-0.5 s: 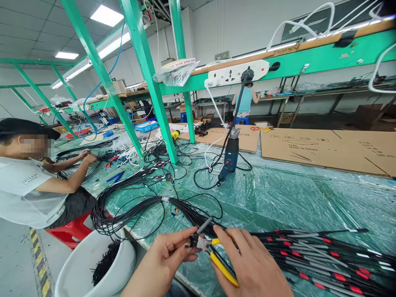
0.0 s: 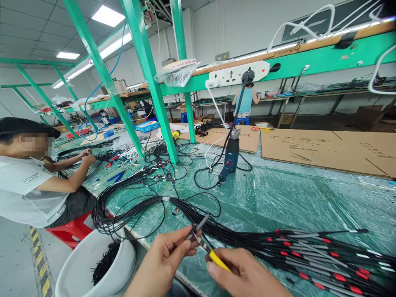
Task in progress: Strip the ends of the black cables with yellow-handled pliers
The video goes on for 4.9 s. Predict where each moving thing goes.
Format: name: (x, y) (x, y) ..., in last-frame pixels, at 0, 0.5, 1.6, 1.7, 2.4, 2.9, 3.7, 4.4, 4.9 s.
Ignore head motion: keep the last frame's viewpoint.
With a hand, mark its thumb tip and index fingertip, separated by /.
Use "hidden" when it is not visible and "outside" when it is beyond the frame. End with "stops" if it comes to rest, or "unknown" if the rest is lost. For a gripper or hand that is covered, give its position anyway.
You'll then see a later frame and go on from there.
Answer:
left hand: (196, 239)/(200, 225) (192, 233)/(197, 225) (193, 233)/(195, 219) (195, 236)/(198, 223) (196, 238)/(198, 225) (195, 238)/(198, 226) (196, 238)/(199, 228) (193, 234)/(200, 231) (194, 234)/(201, 233)
right hand: (210, 266)/(221, 287) (208, 266)/(210, 276) (214, 259)/(212, 238) (219, 255)/(215, 227) (219, 257)/(213, 229) (206, 261)/(214, 278) (203, 261)/(220, 292) (218, 252)/(212, 225) (210, 256)/(210, 248)

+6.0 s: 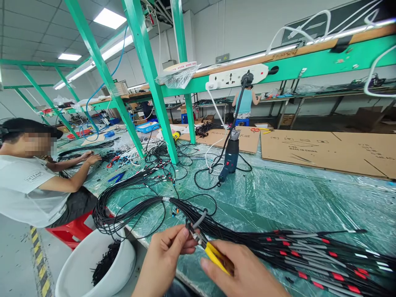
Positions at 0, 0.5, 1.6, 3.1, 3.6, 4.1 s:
black cable with grey sleeve: (194, 226) (191, 224) (196, 230) (196, 230) (185, 228) (195, 228)
left hand: (193, 228)/(200, 232) (189, 226)/(195, 227) (193, 233)/(200, 236) (196, 244)/(193, 265) (189, 227)/(203, 249) (202, 233)/(210, 240)
right hand: (205, 259)/(213, 269) (214, 250)/(214, 224) (216, 251)/(211, 224) unknown

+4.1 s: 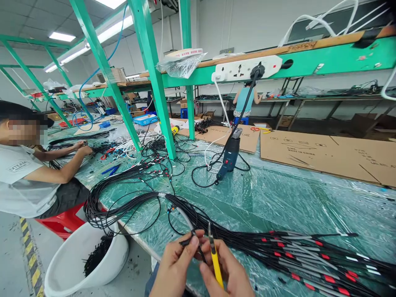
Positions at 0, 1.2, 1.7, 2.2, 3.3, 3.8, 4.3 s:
yellow-handled pliers: hidden (199, 262) hidden hidden outside outside outside
black cable with grey sleeve: (192, 229) (193, 229) (193, 230) hidden outside outside outside
left hand: (200, 236)/(207, 242) (191, 237)/(198, 247) (184, 231)/(192, 226) (191, 244)/(195, 255) (248, 275)/(246, 265) (257, 273)/(257, 270) (257, 288)/(257, 281)

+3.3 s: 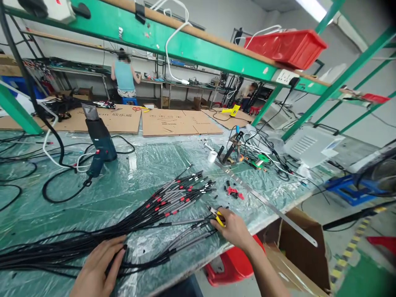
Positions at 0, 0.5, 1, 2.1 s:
yellow-handled pliers: (218, 217) (223, 218) (212, 231) (221, 231)
black cable with grey sleeve: (189, 231) (188, 233) (180, 239) (187, 231)
left hand: (125, 255)/(126, 246) (137, 242)/(139, 237) (135, 256)/(138, 248) (227, 188)/(224, 187)
right hand: (212, 218)/(217, 219) (218, 215)/(219, 214) (208, 228)/(210, 224) (216, 227)/(219, 222)

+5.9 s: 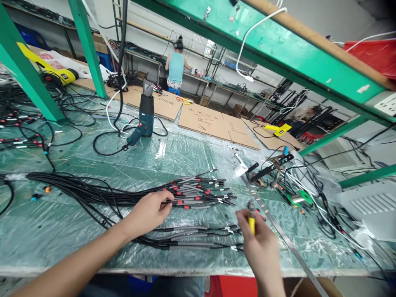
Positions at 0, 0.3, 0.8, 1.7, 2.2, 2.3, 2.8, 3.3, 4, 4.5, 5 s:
yellow-handled pliers: (252, 221) (236, 217) (196, 209) (185, 215) (188, 224) (188, 226) (198, 231) (199, 227) (191, 220) (190, 221) (190, 223)
black cable with grey sleeve and red band: (175, 202) (167, 201) (151, 209) (153, 226) (149, 236) (150, 237) (152, 237) (153, 237) (150, 236) (152, 237) (153, 238)
left hand: (172, 204)/(175, 204) (162, 199)/(164, 207) (137, 223)/(147, 226) (132, 254)/(152, 237) (144, 252)/(147, 261) (145, 255)/(144, 266) (143, 250)/(152, 243) (141, 252)/(150, 247) (136, 249)/(143, 250) (141, 256)/(151, 247) (146, 254)/(152, 247)
right hand: (239, 214)/(238, 215) (231, 202)/(229, 206) (179, 202)/(177, 199) (174, 203)/(166, 198) (174, 212)/(165, 205) (174, 212)/(165, 205) (177, 220)/(174, 209) (181, 214)/(176, 216) (175, 209)/(173, 225) (175, 209)/(171, 220) (175, 211)/(170, 215)

